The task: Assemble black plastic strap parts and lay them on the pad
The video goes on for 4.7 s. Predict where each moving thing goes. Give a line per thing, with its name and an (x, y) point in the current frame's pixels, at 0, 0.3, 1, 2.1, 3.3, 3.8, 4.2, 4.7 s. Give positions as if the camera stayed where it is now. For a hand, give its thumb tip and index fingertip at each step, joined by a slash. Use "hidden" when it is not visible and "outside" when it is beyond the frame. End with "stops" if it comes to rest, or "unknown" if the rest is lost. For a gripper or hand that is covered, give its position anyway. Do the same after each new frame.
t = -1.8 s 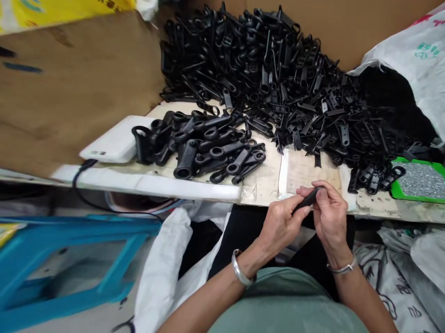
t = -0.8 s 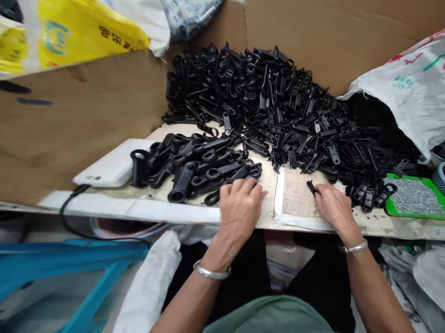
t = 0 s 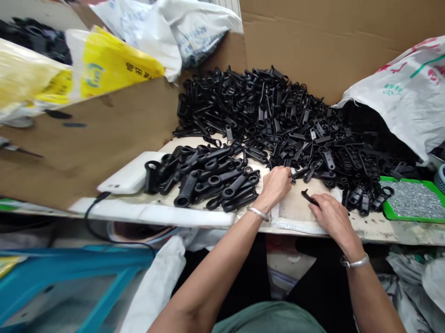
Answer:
flat black plastic cover strip: (309, 198) (315, 199) (306, 194) (293, 203) (298, 213) (295, 216) (296, 216) (300, 211)
black plastic ring-ended strap body: (298, 174) (290, 182) (286, 194) (291, 205) (297, 215) (294, 218) (294, 217) (299, 213)
left hand: (288, 178)/(290, 179) (274, 192)/(283, 194) (287, 193)/(284, 185) (293, 207)/(292, 186) (297, 221)/(304, 209) (296, 223)/(305, 210) (297, 222)/(305, 214) (294, 224)/(308, 204)
right hand: (313, 204)/(310, 200) (323, 202)/(316, 199) (304, 203)/(301, 199) (300, 208)/(297, 199) (303, 210)/(298, 203) (301, 212)/(297, 206) (298, 215)/(294, 209) (304, 206)/(302, 199)

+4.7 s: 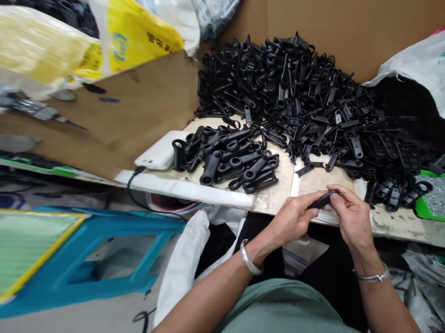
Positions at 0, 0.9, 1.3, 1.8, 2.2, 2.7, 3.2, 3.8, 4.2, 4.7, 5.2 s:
flat black plastic cover strip: hidden (325, 188) (334, 205) (335, 202) (336, 200) (338, 183) (351, 181) (329, 194) (336, 196) (319, 188) (318, 192)
black plastic ring-ended strap body: hidden hidden hidden hidden (313, 170) (313, 169) (319, 183) (315, 192) (311, 195) (317, 197) (316, 196)
left hand: (316, 212)/(331, 193) (304, 166)/(309, 163) (354, 150)/(353, 152) (315, 162)/(315, 166) (311, 156)/(315, 159) (323, 165)/(316, 162) (325, 173)/(325, 176) (331, 196)/(326, 190) (319, 186)/(321, 189) (319, 189)/(327, 187) (324, 203)/(328, 189)
right hand: (326, 194)/(324, 187) (325, 193)/(318, 187) (336, 210)/(330, 201) (336, 207)/(331, 199) (337, 206)/(334, 198) (338, 183)/(336, 169) (352, 185)/(353, 181) (338, 206)/(332, 194) (340, 206)/(335, 197) (322, 195)/(320, 187) (332, 206)/(316, 193)

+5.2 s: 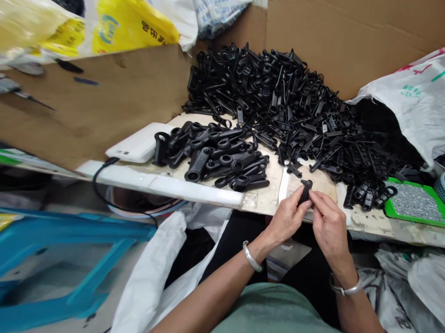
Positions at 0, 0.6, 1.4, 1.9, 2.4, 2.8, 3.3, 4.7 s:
flat black plastic cover strip: (306, 191) (311, 205) (308, 206) (310, 201) (301, 199) (317, 204) (315, 221) hidden
black plastic ring-ended strap body: (304, 195) (309, 207) (306, 207) (308, 202) (303, 194) (319, 203) (317, 219) hidden
left hand: (311, 201)/(315, 190) (311, 213)/(316, 202) (304, 214)/(311, 211) (309, 207)/(305, 197) (310, 200)/(310, 203) (311, 215)/(321, 211) (306, 231)/(318, 226) (251, 160)/(255, 156)
right hand: (318, 204)/(305, 192) (318, 198)/(312, 197) (314, 203)/(313, 202) (329, 193)/(322, 194) (318, 202)/(319, 201) (309, 207)/(314, 195) (307, 224)/(313, 220) (310, 172)/(308, 173)

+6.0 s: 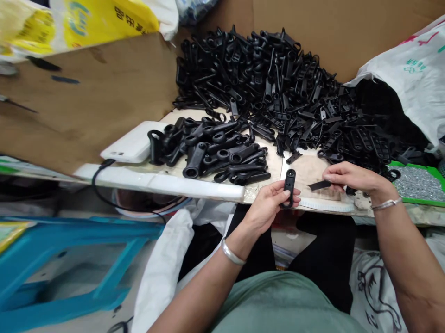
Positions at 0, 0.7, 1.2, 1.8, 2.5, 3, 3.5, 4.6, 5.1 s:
flat black plastic cover strip: (320, 185) (311, 179) (295, 183) (298, 189) (302, 199) (302, 202) (304, 198) (319, 200) (317, 205)
black plastic ring-ended strap body: (289, 187) (289, 191) (293, 188) (295, 194) (302, 200) (302, 203) (303, 199) (321, 200) (319, 204)
left hand: (296, 191)/(297, 188) (290, 189)/(295, 187) (297, 190)/(299, 179) (305, 208)/(303, 180) (305, 208)/(310, 198) (305, 209)/(311, 203) (306, 203)/(313, 197) (312, 213)/(322, 211) (308, 215)/(319, 212)
right hand: (321, 179)/(331, 188) (310, 185)/(310, 180) (294, 188)/(292, 180) (296, 190)/(296, 185) (305, 195)/(299, 190) (305, 198)/(300, 192) (307, 192)/(303, 188) (311, 206)/(315, 199) (307, 208)/(312, 204)

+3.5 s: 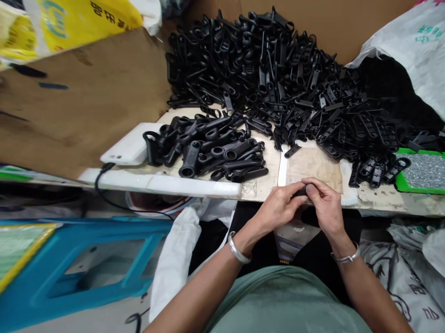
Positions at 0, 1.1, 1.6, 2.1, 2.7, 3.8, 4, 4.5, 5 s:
flat black plastic cover strip: (302, 192) (317, 195) (316, 200) (319, 190) (321, 191) (319, 194) (323, 193) (325, 191) (321, 186)
black plastic ring-ended strap body: (302, 193) (319, 194) (318, 199) (321, 189) (323, 190) (321, 194) (325, 192) (327, 191) (322, 185)
left hand: (305, 198)/(312, 191) (311, 208)/(321, 205) (308, 210)/(319, 206) (307, 201)/(317, 201) (308, 197)/(319, 194) (321, 203)/(318, 209) (318, 203)/(325, 203) (315, 198)/(329, 189) (311, 194)/(325, 185)
right hand: (305, 186)/(301, 182) (309, 201)/(313, 194) (305, 204)/(311, 198) (308, 192)/(316, 191) (312, 191)/(317, 189) (318, 195)/(316, 185) (315, 196)/(318, 189) (313, 192)/(317, 188) (309, 187)/(314, 184)

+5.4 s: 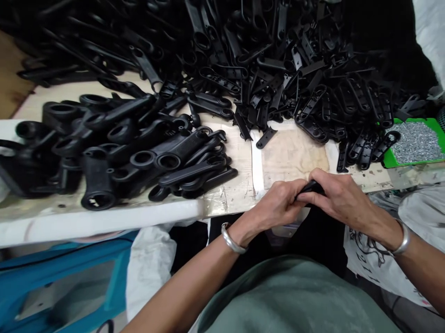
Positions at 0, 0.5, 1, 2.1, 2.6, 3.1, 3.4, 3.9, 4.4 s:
flat black plastic cover strip: (309, 188) (306, 192) (309, 198) (314, 180) (312, 188) (314, 202) (295, 205) (301, 208) (305, 203)
black plastic ring-ended strap body: (311, 188) (308, 192) (311, 198) (316, 179) (314, 186) (315, 197) (298, 200) (304, 204) (307, 198)
left hand: (301, 201)/(298, 205) (318, 201)/(306, 207) (321, 212)/(312, 222) (305, 189)/(316, 184) (323, 196)/(316, 201) (324, 182)/(320, 197) (293, 176)/(312, 199) (306, 191)/(308, 208) (315, 200)/(308, 217)
right hand: (298, 196)/(316, 194) (307, 178)/(309, 187) (320, 181)/(310, 193) (301, 178)/(307, 177) (330, 189)/(327, 170) (400, 172)/(405, 170) (400, 170)/(405, 168) unknown

